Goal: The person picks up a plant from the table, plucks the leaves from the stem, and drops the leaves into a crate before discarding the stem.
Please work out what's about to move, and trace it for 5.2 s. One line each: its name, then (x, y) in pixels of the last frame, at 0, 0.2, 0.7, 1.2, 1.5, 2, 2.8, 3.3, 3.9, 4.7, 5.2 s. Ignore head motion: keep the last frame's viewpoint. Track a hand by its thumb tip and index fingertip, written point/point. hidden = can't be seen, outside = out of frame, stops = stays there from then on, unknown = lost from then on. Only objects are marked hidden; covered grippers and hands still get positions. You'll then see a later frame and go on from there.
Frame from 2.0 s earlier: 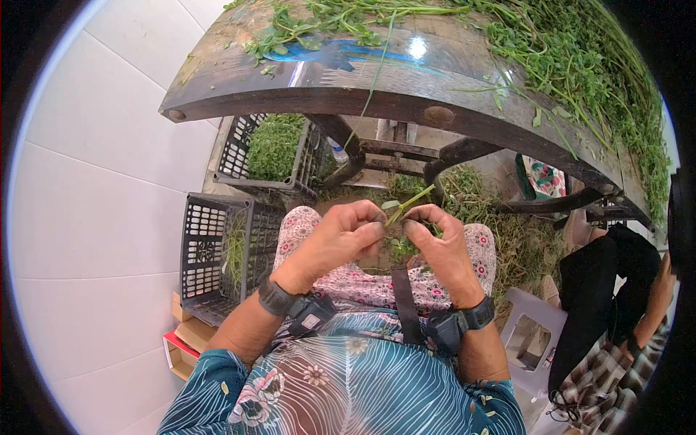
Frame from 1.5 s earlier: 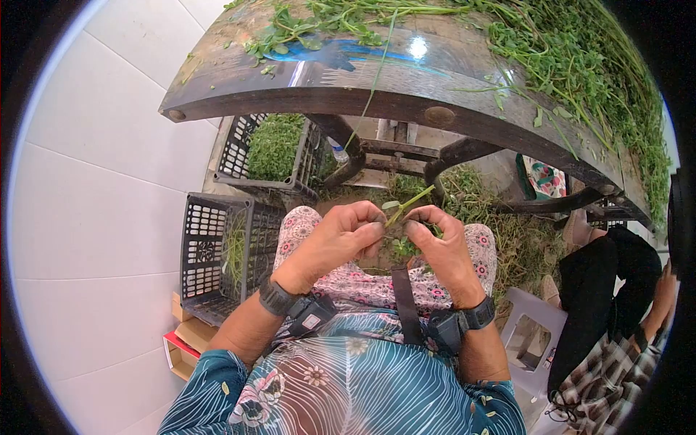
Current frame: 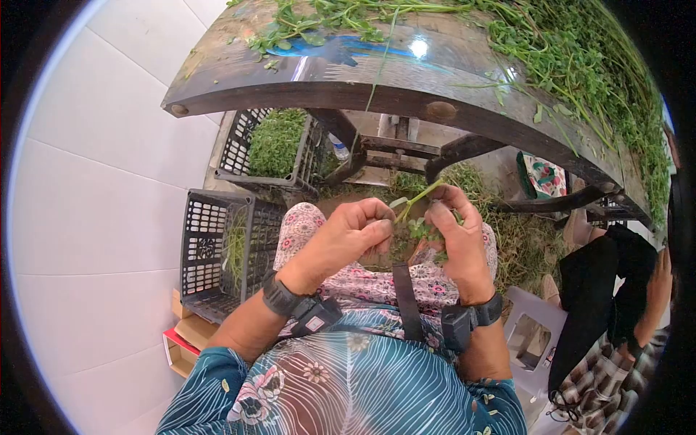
short green plant stem: (413, 201) (418, 205) (423, 224) (394, 195) (380, 189) (369, 180) (302, 183) (214, 223) hidden hidden hidden
handful of green leaves: (422, 232) (411, 240) (417, 252) (524, 224) (437, 253) (429, 232) (416, 221) (405, 224) (346, 218) hidden hidden
left hand: (390, 224)/(393, 227) (398, 230)/(400, 238) (399, 244)/(400, 253) (377, 227)/(382, 235) (379, 204)/(394, 208) (365, 197)/(374, 202) (299, 203)/(309, 205) (205, 226)/(196, 219) (340, 188)/(360, 190) (265, 175)/(279, 173) (324, 148)/(348, 160)
right hand: (436, 202)/(430, 196) (414, 220)/(411, 198) (422, 230)/(417, 218) (522, 192)/(514, 184) (431, 219)/(423, 215) (438, 195)/(431, 200) (417, 195)/(415, 194) (403, 195)/(402, 196) (338, 232)/(331, 194) (382, 219)/(375, 206) (561, 116)/(552, 105)

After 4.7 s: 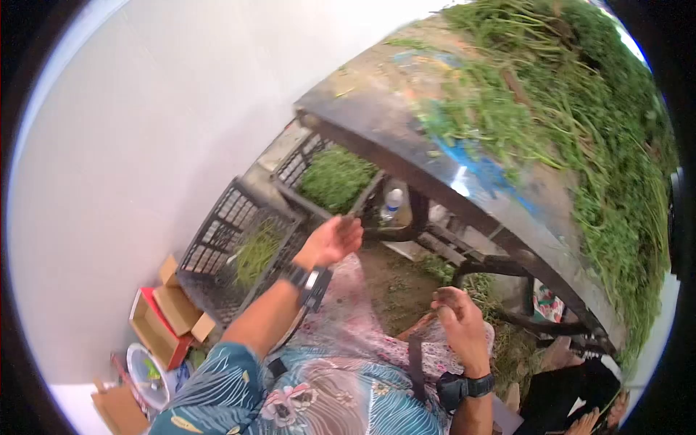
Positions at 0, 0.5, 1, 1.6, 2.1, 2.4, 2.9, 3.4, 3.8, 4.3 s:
branched green plant stem: (535, 154) (535, 154) (526, 151) (577, 119) (628, 162) (615, 183) (527, 266) (497, 301) (479, 306) (472, 314)
left hand: (338, 216)/(351, 220) (453, 254)/(458, 266) (522, 224)/(526, 223) (514, 228)/(520, 225) (516, 226)/(520, 222) (521, 224)/(529, 226) (497, 294)/(507, 281) (482, 335)/(487, 323) (474, 345)/(476, 334) (465, 344)/(465, 341)
right hand: (443, 309)/(439, 296) (590, 285)/(588, 274) (566, 175)/(562, 153) (609, 132)/(608, 130) (653, 162)/(646, 158) (639, 179)/(630, 176) (560, 282)/(557, 256) (518, 324)/(521, 305) (487, 340)/(496, 325) (474, 351)/(482, 341)

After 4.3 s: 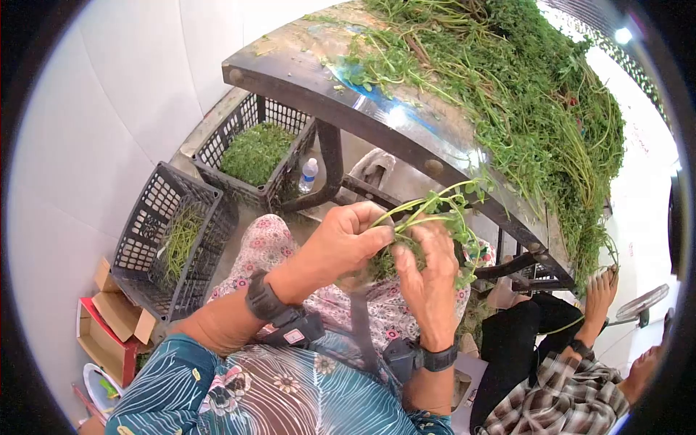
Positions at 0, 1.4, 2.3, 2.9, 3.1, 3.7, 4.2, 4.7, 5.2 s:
branched green plant stem: (396, 221) (363, 207) (377, 212) (380, 219) (379, 213) (385, 221) (382, 229) (378, 233) (371, 236)
left hand: (394, 231)/(393, 234) (364, 221)/(362, 220) (373, 223)/(376, 224) (370, 234)/(372, 233) (372, 226)/(377, 228) (371, 238)/(370, 238) (369, 241)/(369, 242) (367, 236)/(364, 245) (365, 237)/(361, 242)
right hand: (407, 245)/(411, 235) (384, 223)/(381, 222) (395, 222)/(400, 204) (403, 222)/(399, 218) (407, 221)/(398, 210) (397, 225)/(389, 215) (382, 235)/(383, 223) (393, 243)/(388, 232) (405, 226)/(398, 225)

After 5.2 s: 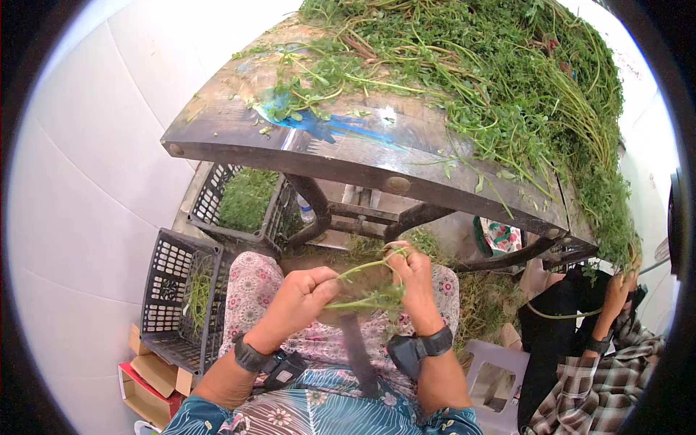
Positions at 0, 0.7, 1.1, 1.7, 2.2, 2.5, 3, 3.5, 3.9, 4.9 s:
branched green plant stem: (348, 278) (342, 269) (350, 276) (349, 275) (354, 280) (358, 280) (341, 275) (333, 271) (327, 268) (322, 271)
handful of green leaves: hidden (391, 282) hidden hidden hidden hidden hidden (437, 263) (423, 278) (375, 322)
left hand: (337, 284)/(337, 289) (334, 269)/(340, 276) (344, 280)/(346, 282) (336, 280)/(340, 275) (344, 286)/(348, 283) (347, 285)/(352, 283) (333, 278)/(335, 272) (326, 273)/(328, 271) (322, 264)/(325, 263) (318, 268)/(322, 270)
right hand: (387, 256)/(382, 253) (381, 264)/(377, 252) (376, 270)/(373, 248) (412, 258)/(408, 242) (397, 259)/(394, 252) (405, 246)/(398, 244) (386, 277)/(384, 268) (440, 247)/(436, 239) (394, 282)/(394, 263) (373, 309)/(364, 302)

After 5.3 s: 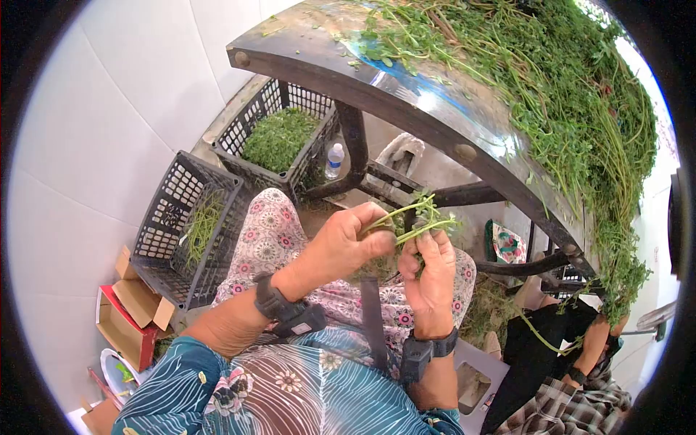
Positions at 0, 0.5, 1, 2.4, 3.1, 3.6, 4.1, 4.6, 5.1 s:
branched green plant stem: (389, 225) (386, 226) (384, 223) (383, 199) (397, 215) (397, 209) (400, 224) (390, 219) (394, 225)
handful of green leaves: (419, 262) hidden hidden (489, 249) (459, 244) (451, 252) (448, 254) (484, 257) (470, 262)
left hand: (392, 237)/(391, 232) (388, 242)/(389, 234) (386, 234)/(384, 232) (383, 210)/(380, 211) (392, 231)/(391, 232) (398, 219)/(395, 222) (407, 236)/(406, 226) (396, 228)/(397, 229) (399, 236)/(399, 235)
right hand: (424, 229)/(421, 228) (415, 239)/(412, 227) (427, 243)/(428, 240) (499, 230)/(499, 226) (440, 232)/(442, 225) (431, 241)/(434, 224) (424, 243)/(427, 234) (492, 237)/(491, 226) (426, 245)/(427, 231)

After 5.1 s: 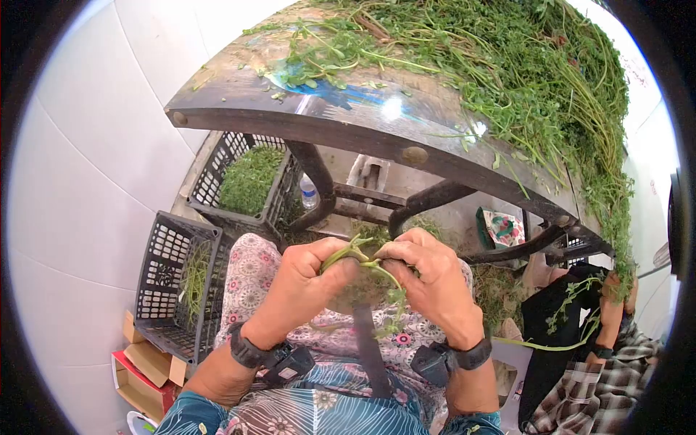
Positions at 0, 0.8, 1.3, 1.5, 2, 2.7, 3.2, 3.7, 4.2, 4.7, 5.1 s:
branched green plant stem: (350, 253) (333, 240) (336, 252) (333, 253) (282, 258) (249, 256) (129, 243) hidden hidden hidden hidden
handful of green leaves: (447, 271) (423, 286) (431, 268) (434, 262) (407, 290) (376, 281) (379, 277) (365, 260) (326, 257) hidden hidden
left hand: (356, 265)/(358, 262) (336, 250)/(336, 250) (343, 259)/(340, 261) (342, 257)/(342, 259) (274, 202)/(290, 198) (231, 191)/(245, 192) (131, 226)/(130, 219) (344, 244)/(359, 248) (321, 239)/(340, 242) (225, 193)/(241, 196) (265, 217)/(280, 216)
right hand: (391, 267)/(388, 252) (418, 257)/(414, 255) (395, 265)/(391, 256) (444, 244)/(437, 237) (400, 264)/(391, 257) (376, 263)/(369, 258) (380, 254)/(374, 250) (376, 237)/(369, 235) (320, 252)/(320, 224) (348, 258)/(345, 242) (450, 213)/(447, 200)

